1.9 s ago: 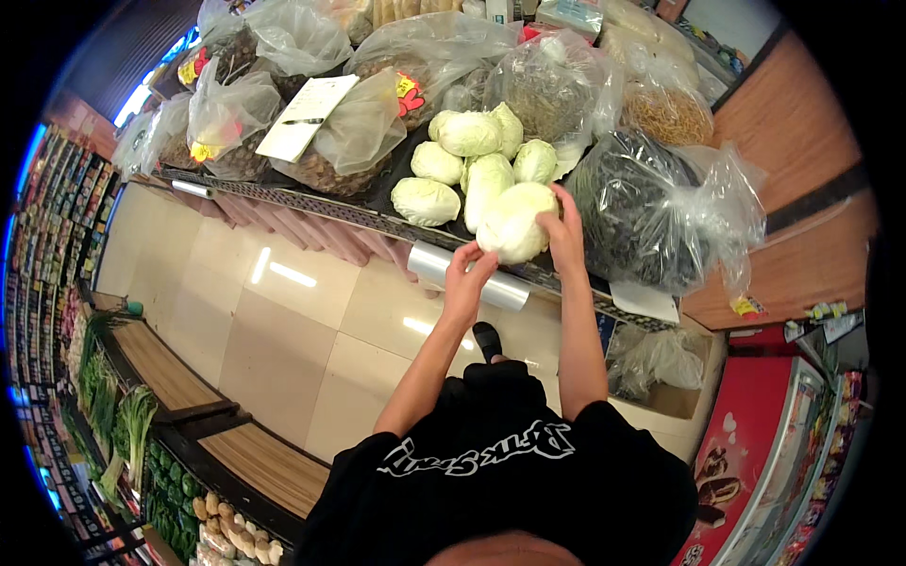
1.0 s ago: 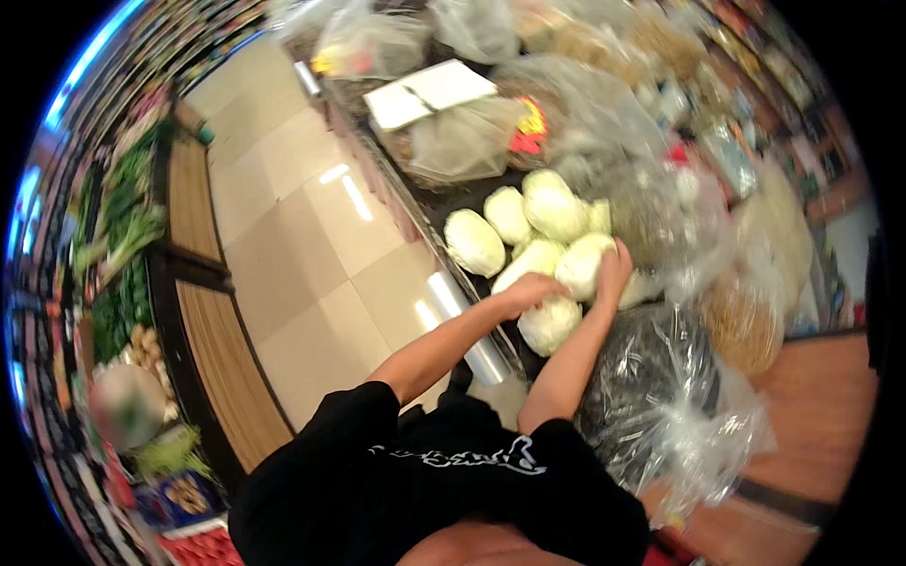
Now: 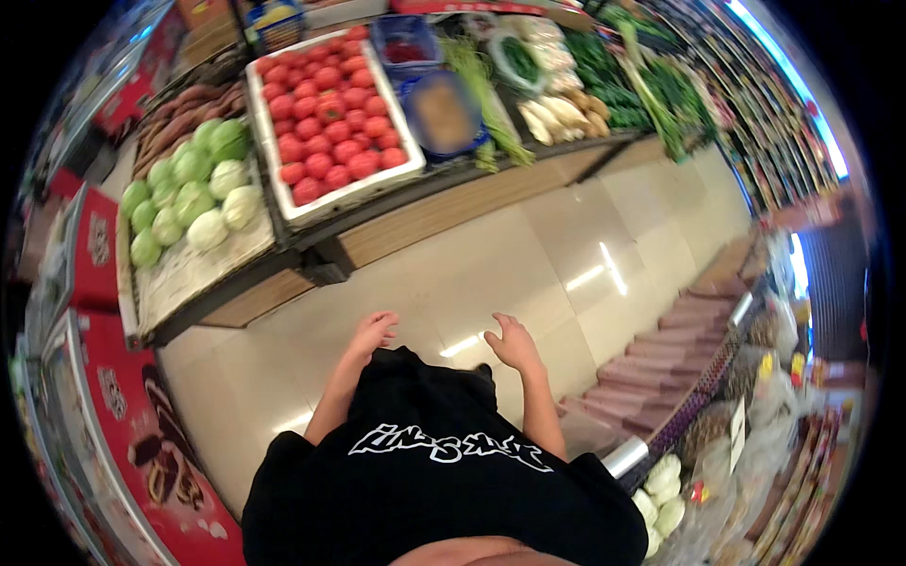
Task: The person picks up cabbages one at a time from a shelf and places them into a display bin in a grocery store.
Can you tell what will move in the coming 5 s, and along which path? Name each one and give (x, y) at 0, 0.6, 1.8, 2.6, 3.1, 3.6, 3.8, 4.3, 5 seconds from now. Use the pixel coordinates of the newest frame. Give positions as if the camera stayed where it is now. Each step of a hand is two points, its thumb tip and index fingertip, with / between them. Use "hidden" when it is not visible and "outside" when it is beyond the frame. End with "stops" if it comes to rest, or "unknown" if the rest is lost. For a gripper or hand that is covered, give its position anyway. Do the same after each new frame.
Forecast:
pale crinkled cabbage: (207, 229) (207, 229) (215, 235) (212, 240) (326, 276) (459, 372) (496, 399) (611, 460) (667, 501)
left hand: (393, 316)/(394, 318) (288, 329)/(295, 330) (210, 241)/(218, 254) (200, 252)/(222, 243) (296, 267)/(332, 257) (439, 326)/(456, 330) (489, 348)/(490, 354) (588, 427)/(586, 428) (650, 484)/(634, 494)
right hand: (487, 337)/(496, 318) (348, 296)/(351, 296) (231, 236)/(245, 242) (229, 257)/(238, 258) (335, 306)/(354, 298) (447, 392)/(487, 385) (484, 418)/(515, 408) (590, 480)/(591, 471) (669, 505)/(652, 510)

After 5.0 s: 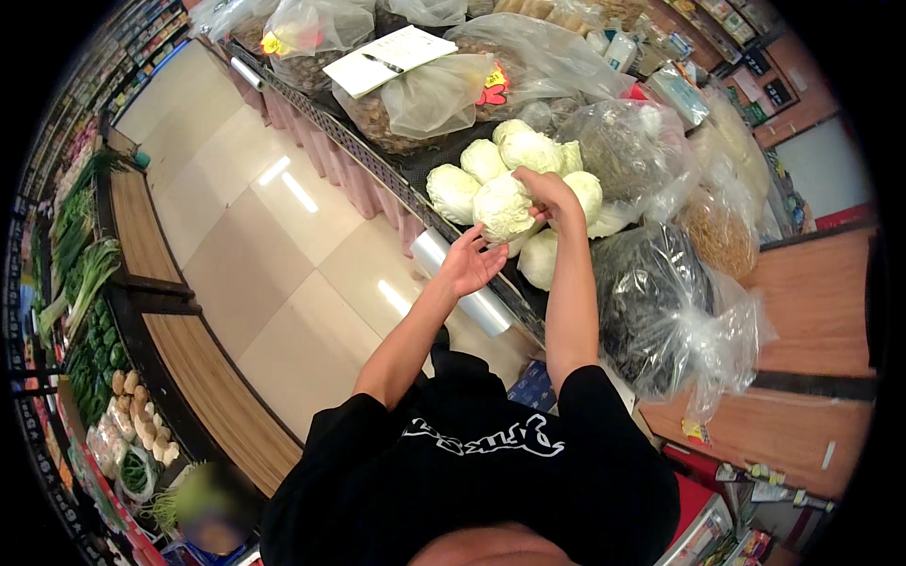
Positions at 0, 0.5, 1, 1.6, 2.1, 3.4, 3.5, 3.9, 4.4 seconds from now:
pale crinkled cabbage: (504, 207) (500, 193) (505, 192) (503, 182) (502, 181) hidden hidden hidden hidden
left hand: (479, 223)/(498, 235) (479, 200)/(498, 231) (487, 206)/(482, 218) (490, 192)/(478, 197) (488, 195)/(474, 191) outside outside unknown
right hand: (515, 173)/(524, 194) (515, 157)/(532, 187) (496, 233)/(527, 216) (489, 208)/(527, 184) (484, 203)/(531, 186) unknown

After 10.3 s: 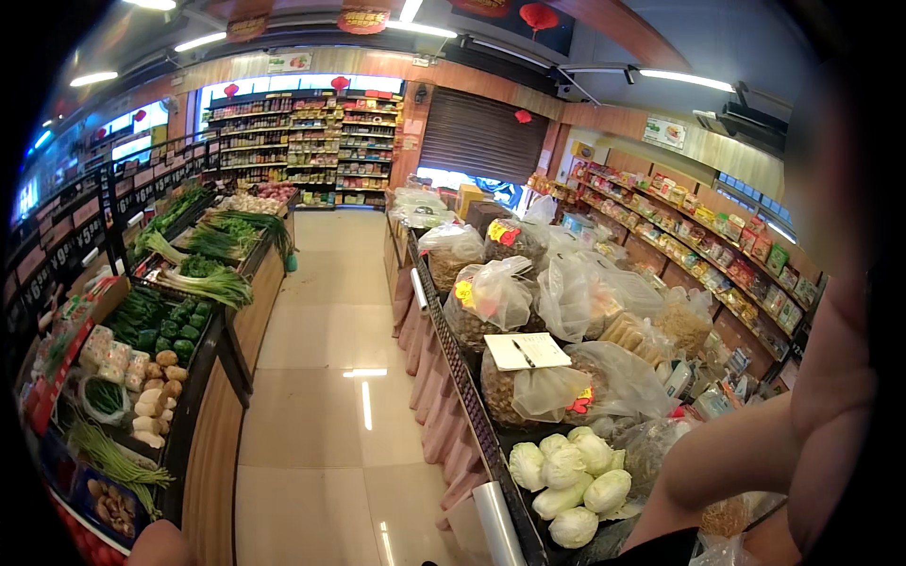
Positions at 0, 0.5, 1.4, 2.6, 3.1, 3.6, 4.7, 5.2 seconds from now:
left hand: outside outside (197, 565)/outside unknown

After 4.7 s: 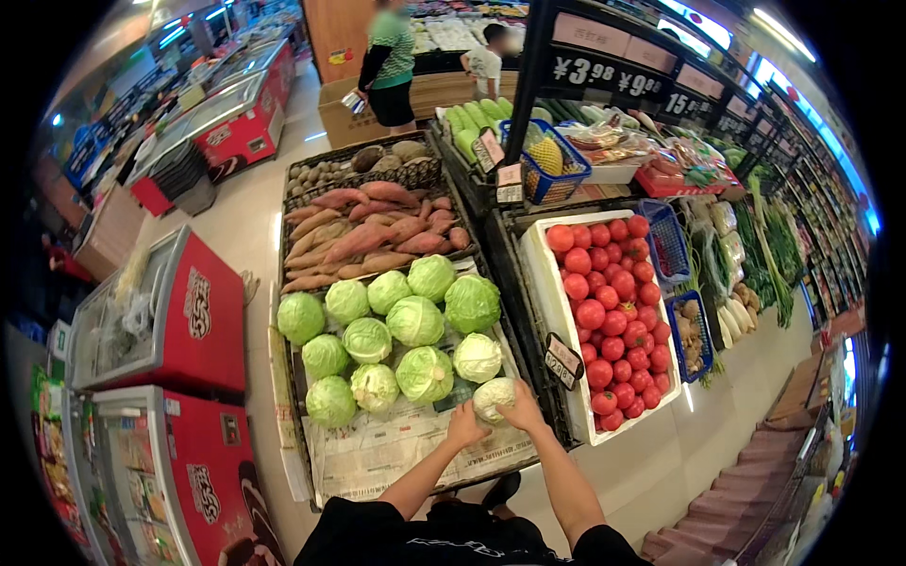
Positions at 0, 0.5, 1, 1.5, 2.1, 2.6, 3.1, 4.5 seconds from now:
small pale cabbage: (494, 399) (494, 399) (512, 450) (627, 490) (676, 528) (711, 558) outside (698, 522)
left hand: (490, 432)/(472, 400) (492, 423)/(478, 393) (506, 475)/(495, 442) (611, 511)/(617, 477) (660, 535)/(674, 510) (705, 554)/(718, 542) outside (685, 530)/(674, 514)
right hand: (497, 408)/(515, 377) (493, 411)/(513, 382) (510, 471)/(537, 439) (619, 506)/(644, 483) (672, 536)/(681, 533) outside outside (707, 518)/(709, 508)

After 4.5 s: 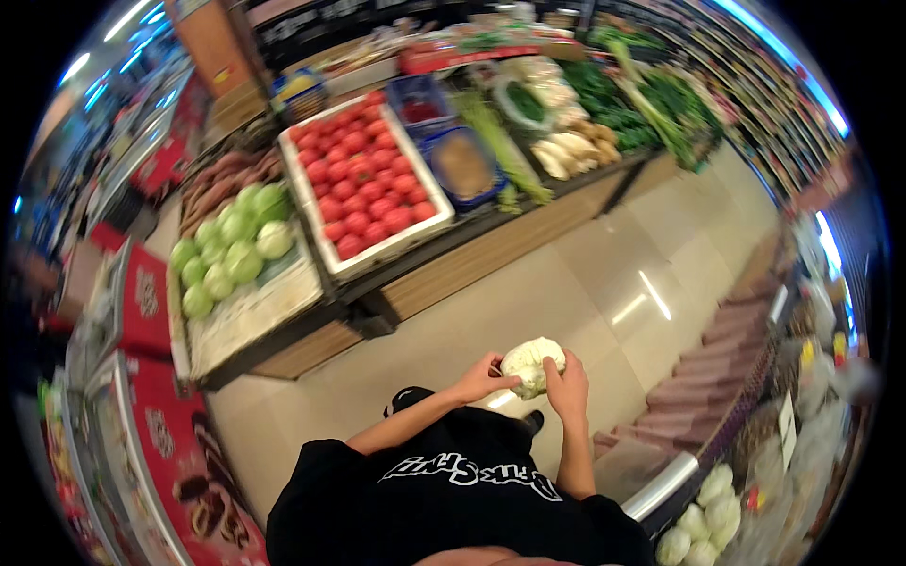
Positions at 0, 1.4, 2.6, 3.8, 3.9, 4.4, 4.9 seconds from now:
small pale cabbage: (532, 366) (294, 268) (289, 264) hidden hidden hidden hidden
left hand: (519, 380)/(508, 363) (290, 270)/(296, 276) (265, 327)/(275, 332) (537, 414)/(539, 401) (555, 420)/(555, 409) (632, 432)/(629, 424) (694, 489)/(698, 475)
right hand: (549, 361)/(562, 352) (303, 274)/(318, 258) (344, 350)/(366, 340) (526, 485)/(546, 498) (544, 490)/(560, 505) (613, 494)/(623, 516) (688, 507)/(691, 524)

